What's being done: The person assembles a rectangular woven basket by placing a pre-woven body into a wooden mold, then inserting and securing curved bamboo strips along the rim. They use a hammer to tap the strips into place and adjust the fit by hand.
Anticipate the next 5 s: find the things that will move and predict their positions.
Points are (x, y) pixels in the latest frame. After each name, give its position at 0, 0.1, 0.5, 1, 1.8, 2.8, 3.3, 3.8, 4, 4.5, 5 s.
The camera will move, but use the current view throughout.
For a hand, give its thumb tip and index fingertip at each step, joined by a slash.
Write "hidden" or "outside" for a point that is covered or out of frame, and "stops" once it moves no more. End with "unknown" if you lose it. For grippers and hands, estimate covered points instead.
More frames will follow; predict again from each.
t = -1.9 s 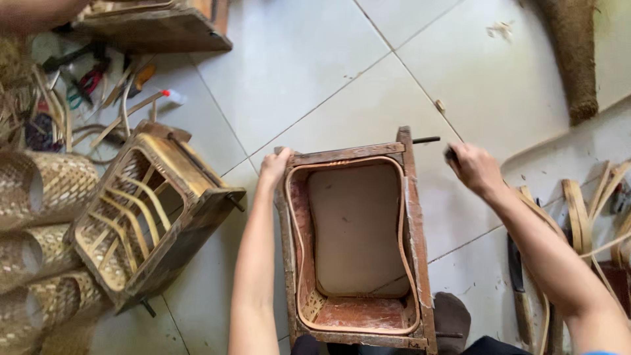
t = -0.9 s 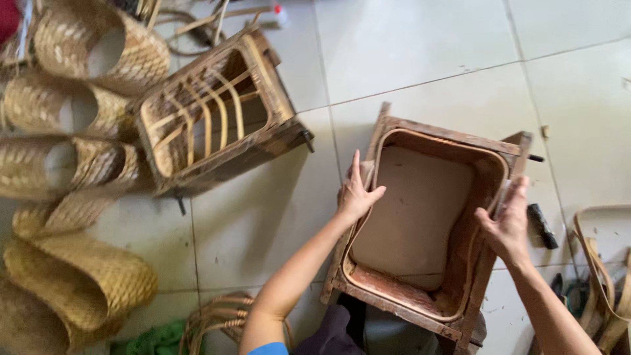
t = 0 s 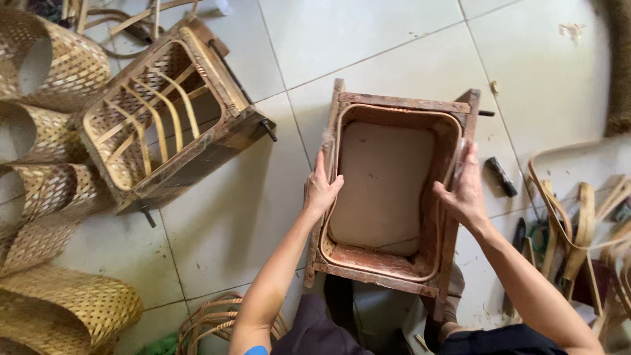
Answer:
reddish-brown wooden basket mold: (391, 189) (392, 190) (385, 194) (384, 194) (383, 194) (381, 156) (379, 205) (383, 208) (381, 206) (381, 203) (384, 201)
left hand: (339, 176)/(316, 145) (344, 183)/(314, 150) (331, 194)/(311, 167) (336, 181)/(309, 158) (335, 194)/(306, 170) (297, 128)/(307, 103) (396, 230)/(402, 218) (379, 167)/(379, 162) (382, 164)/(382, 154) (396, 161)/(375, 140) (399, 155)/(382, 132)
right hand: (434, 184)/(475, 143) (431, 192)/(454, 157) (426, 239)/(429, 226) (458, 224)/(421, 212) (452, 209)/(417, 210) (445, 187)/(436, 175) (440, 269)/(433, 245) (468, 176)/(467, 147) (473, 172)/(467, 142) (451, 290)/(444, 262) (453, 278)/(446, 259)

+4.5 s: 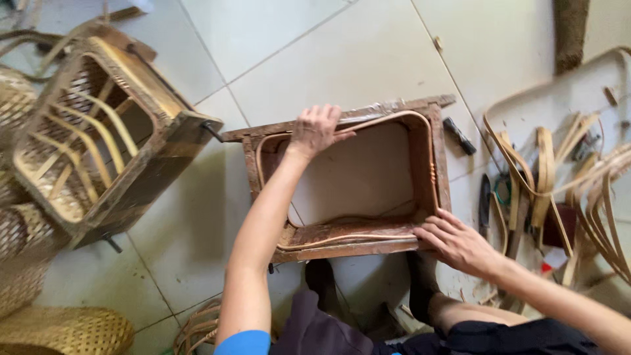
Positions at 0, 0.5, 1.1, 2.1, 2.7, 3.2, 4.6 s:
reddish-brown wooden basket mold: (347, 180) (350, 178) (359, 173) (355, 192) (355, 192) (355, 192) (345, 188)
left hand: (355, 135)/(331, 116) (355, 128)/(334, 108) (351, 253)/(352, 231) (340, 235)/(343, 233) (347, 247)/(351, 244) (351, 246)/(353, 244) (352, 144)/(327, 124)
right hand: (428, 254)/(417, 228) (428, 241)/(419, 224) (397, 249)/(384, 227) (369, 229)/(361, 231) (328, 175)/(325, 181) (324, 145)/(318, 151) (389, 264)/(366, 240)

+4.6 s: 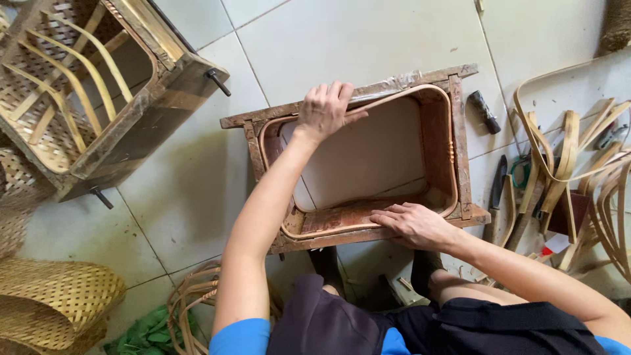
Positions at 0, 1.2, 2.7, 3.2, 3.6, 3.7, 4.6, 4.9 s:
woven bamboo basket body band: (61, 291) (61, 291) outside outside outside (104, 230) (341, 196) (347, 188)
left hand: (369, 113)/(344, 89) (377, 113)/(351, 91) (105, 243)/(79, 254) unknown

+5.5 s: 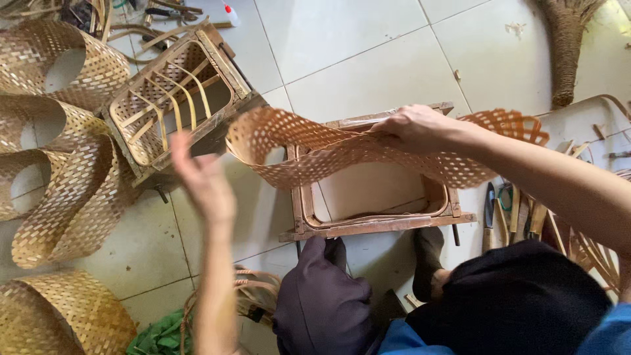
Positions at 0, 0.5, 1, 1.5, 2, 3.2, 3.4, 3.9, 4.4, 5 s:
woven bamboo basket body band: (380, 146) (322, 183) (371, 178) (375, 184) (368, 191) (364, 186) (364, 185) (372, 182) (369, 183) (363, 191)
left hand: (195, 151)/(207, 131) (178, 217)/(188, 190) (271, 198)/(266, 174) (301, 181)/(298, 176) (318, 179)/(300, 180) (359, 189)/(359, 183) (361, 186)/(359, 169) (315, 160)/(304, 130) (336, 226)/(321, 206) (374, 261)/(382, 224)
right hand: (373, 142)/(361, 140) (340, 178)/(326, 171) (382, 176)/(371, 166) (379, 182)/(376, 178) (361, 191)/(363, 189) (436, 190)/(430, 177) (433, 191)/(431, 184) (424, 169)/(416, 154) (383, 227)/(375, 205) (433, 249)/(444, 237)

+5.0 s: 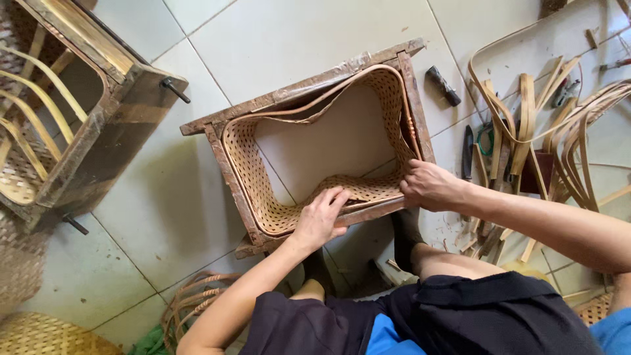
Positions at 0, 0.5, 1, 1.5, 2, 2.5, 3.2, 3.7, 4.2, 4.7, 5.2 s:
left hand: (346, 231)/(348, 190) (331, 134)/(306, 89) (323, 110)/(301, 71) (301, 90)/(304, 72) (323, 101)/(301, 81) (341, 97)/(307, 81) (354, 191)/(337, 152) (341, 234)/(343, 207) (342, 226)/(343, 208) (348, 228)/(343, 210) (339, 233)/(339, 211)
right hand: (406, 203)/(416, 187) (345, 167)/(341, 151) (321, 114)/(315, 106) (324, 99)/(316, 92) (308, 127)/(305, 123) (311, 117)/(312, 119) (328, 189)/(326, 189) (335, 210)/(327, 205) (301, 135)/(292, 124) (298, 108)/(294, 103) (359, 165)/(348, 159)

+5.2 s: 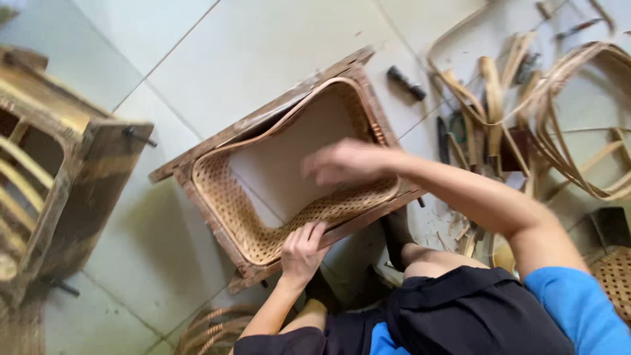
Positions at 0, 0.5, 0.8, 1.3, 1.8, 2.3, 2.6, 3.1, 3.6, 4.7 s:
pale rectangular bamboo hoop: (518, 54) (537, 10) (492, 24) (324, 138) (310, 154) (305, 155) (301, 159) (299, 155) stops
left hand: (328, 243)/(324, 221) (311, 201)/(308, 187) (312, 176)/(300, 152) (331, 189)/(336, 181) (335, 200)/(339, 191) (322, 201)/(322, 193) (360, 161)/(357, 138) (374, 154)/(367, 124) (279, 148)/(268, 127) (278, 134)/(282, 133)
right hand: (335, 172)/(323, 168) (487, 66)/(489, 67) (560, 69)/(549, 52) (383, 32)/(373, 24) (309, 96)/(314, 91) (336, 83)/(348, 82) (344, 108)/(340, 96) (363, 88)/(338, 74) (371, 125)/(352, 102) (353, 125)/(342, 106)

